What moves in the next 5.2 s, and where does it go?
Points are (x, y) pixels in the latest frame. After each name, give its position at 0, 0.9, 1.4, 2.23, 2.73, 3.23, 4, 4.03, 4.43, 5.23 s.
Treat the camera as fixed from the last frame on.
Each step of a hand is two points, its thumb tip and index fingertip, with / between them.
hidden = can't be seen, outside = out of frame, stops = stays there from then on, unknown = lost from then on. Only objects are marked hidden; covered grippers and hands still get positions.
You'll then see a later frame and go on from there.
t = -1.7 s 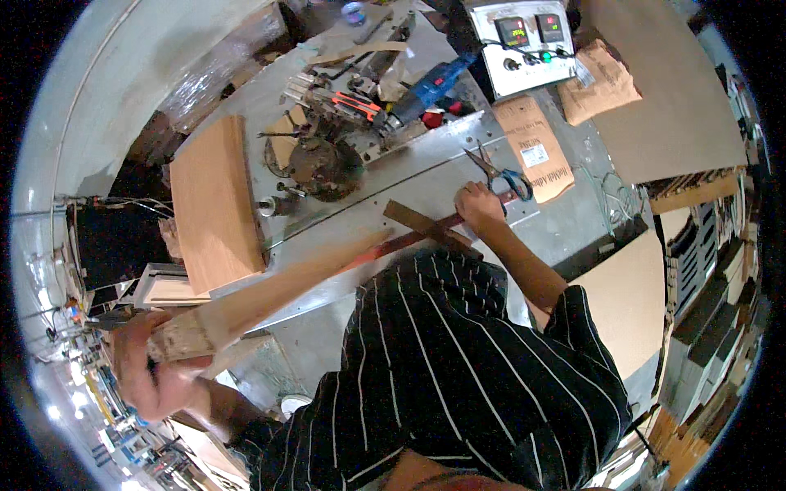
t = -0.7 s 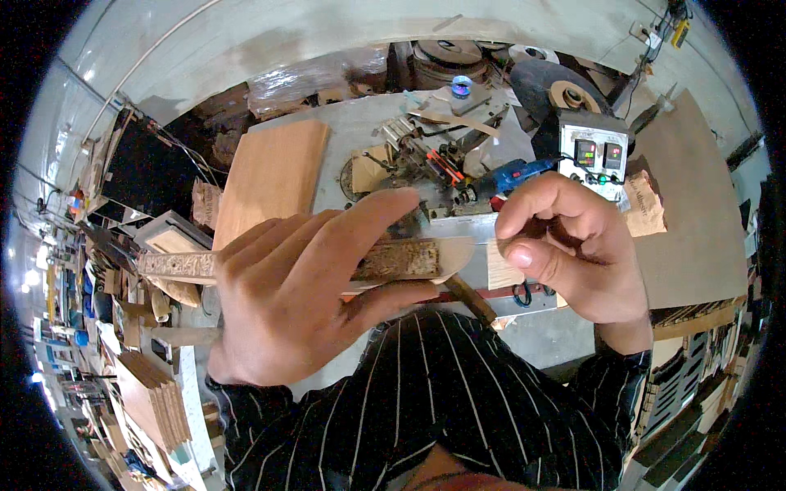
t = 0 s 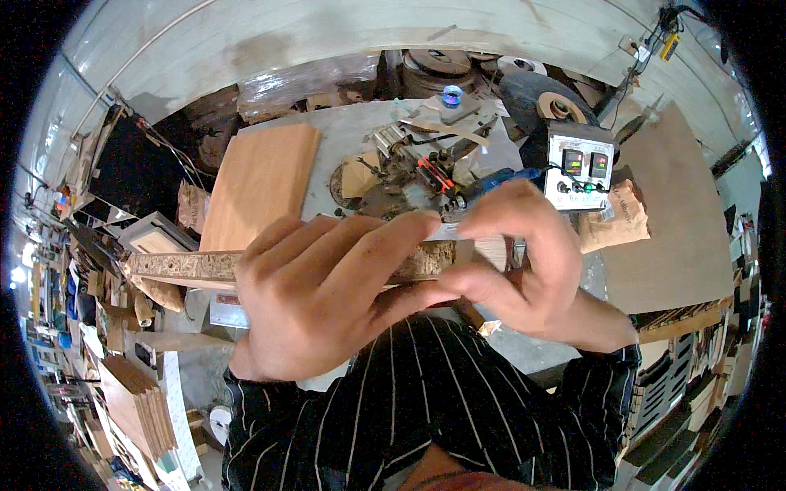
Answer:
wood-veneered particleboard panel: (332, 265) (326, 265) (327, 260) (331, 259) (328, 259) (326, 263) (346, 263) (348, 261) (353, 254) (401, 242)
small piece of wood-grain edge banding: (489, 253) (463, 252) (474, 253) (483, 244) (468, 249) (467, 249) (457, 250) (459, 249) (459, 242) (404, 143)
left hand: (437, 292)/(419, 220) (425, 294)/(437, 250) (415, 286)/(441, 252) (434, 290)/(418, 225) (440, 293)/(412, 232) (424, 293)/(436, 251) (415, 287)/(441, 243) (416, 287)/(443, 243) (422, 276)/(436, 234) (385, 184)/(392, 132)
right hand: (437, 281)/(474, 236) (422, 313)/(479, 257) (453, 324)/(487, 230) (484, 281)/(494, 241) (480, 285)/(482, 253) (478, 286)/(483, 258) (473, 280)/(478, 253) (473, 280)/(478, 255) (476, 289)/(492, 214) (513, 201)/(520, 182)

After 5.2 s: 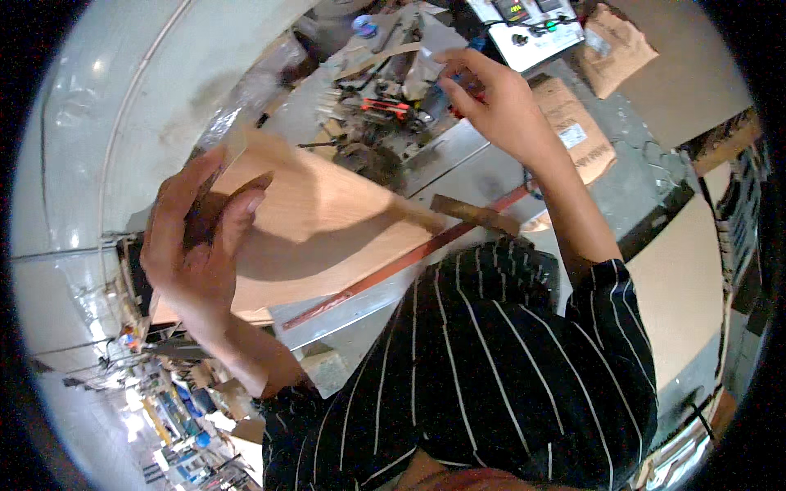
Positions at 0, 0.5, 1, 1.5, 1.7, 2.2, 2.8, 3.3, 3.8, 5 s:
wood-veneered particleboard panel: (301, 233) (296, 240) (231, 267) (291, 249) (301, 258) (260, 365) (252, 369) (249, 372) (247, 378) (315, 317)
small piece of wood-grain edge banding: (233, 147) (263, 192) (281, 193) (292, 218) (298, 229) (315, 265) (326, 288) (335, 304) (338, 316) (279, 243)
blue-handled scissors: (531, 182) (531, 182) (531, 182) (530, 157) (537, 168) (438, 447) outside outside outside (565, 184)
left hand: (249, 193)/(209, 154) (284, 220)/(231, 192) (298, 224)/(244, 202) (253, 157)/(212, 130) (242, 157)/(205, 131) (326, 302)/(282, 283) (331, 312)/(295, 298) (336, 324)/(306, 314) (330, 334)/(312, 326) (287, 276)/(251, 259)
right hand: (450, 90)/(446, 65) (500, 136)/(501, 124) (526, 156)/(530, 145) (556, 174)/(562, 156) (553, 176)/(557, 158) (482, 307)/(489, 261) (428, 403)/(439, 364) (399, 381)/(405, 350) (369, 398)/(409, 373) (569, 174)/(553, 182)

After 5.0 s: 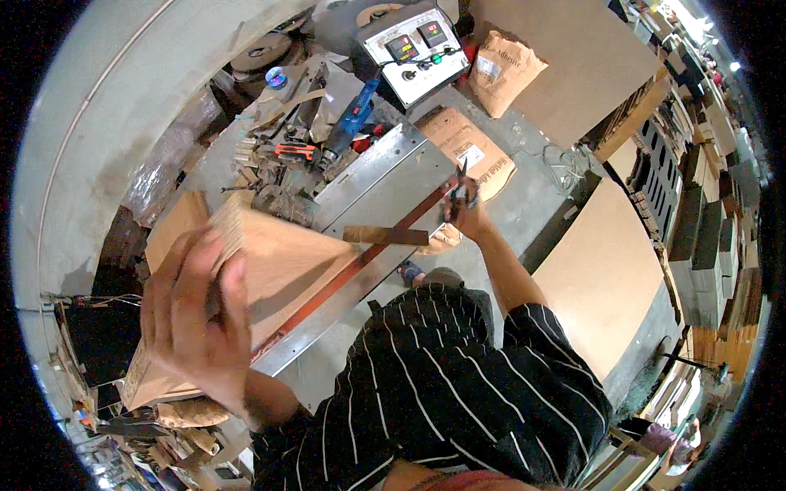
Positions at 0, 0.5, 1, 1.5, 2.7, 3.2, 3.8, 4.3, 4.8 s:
wood-veneered particleboard panel: (258, 288) (261, 249) (221, 249) (167, 328) (170, 311) (198, 301) (193, 301) (196, 309) (190, 342)
small piece of wood-grain edge banding: (227, 226) (201, 250) (224, 236) (235, 214) (240, 217) (249, 228) (256, 235) (238, 212) (250, 234)
blue-handled scissors: (461, 190) (436, 184) (427, 182) (414, 180) stops
blue heat gun: (351, 120) (351, 120) (351, 120) (351, 120) (351, 120) (351, 120) (358, 126) (423, 7) outside
left hand: (233, 257)/(207, 238) (208, 267)/(178, 251) (245, 253)/(208, 236) (252, 245)/(219, 228) (251, 246)/(200, 235) (263, 251)/(230, 238) (268, 259)/(235, 249) (251, 245)/(217, 231) (266, 264)/(228, 252)
right hand: (463, 182)/(451, 193) (433, 185)/(444, 177) (393, 185)/(389, 167) (277, 238)/(230, 195) (282, 238)/(240, 216) (289, 79)/(279, 60) (377, 106)/(369, 97) (445, 31)/(447, 21) outside

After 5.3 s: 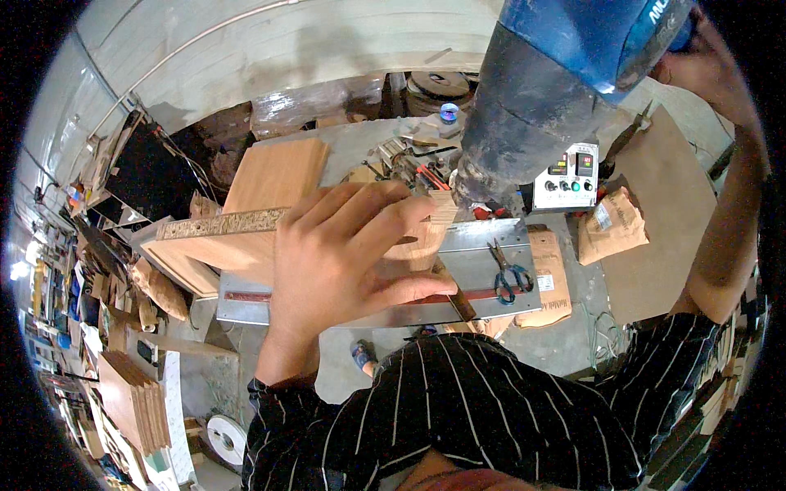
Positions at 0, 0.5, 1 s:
wood-veneered particleboard panel: (313, 245) (327, 249) (344, 242)
small piece of wood-grain edge banding: (440, 209) (438, 210) (474, 207)
blue heat gun: (559, 68) (537, 83) (594, 84)
left hand: (444, 282)/(420, 206) (427, 250)/(388, 173) (427, 257)/(389, 187)
right hand: (697, 118)/(680, 41) (702, 127)/(681, 40) (712, 135)/(685, 28)

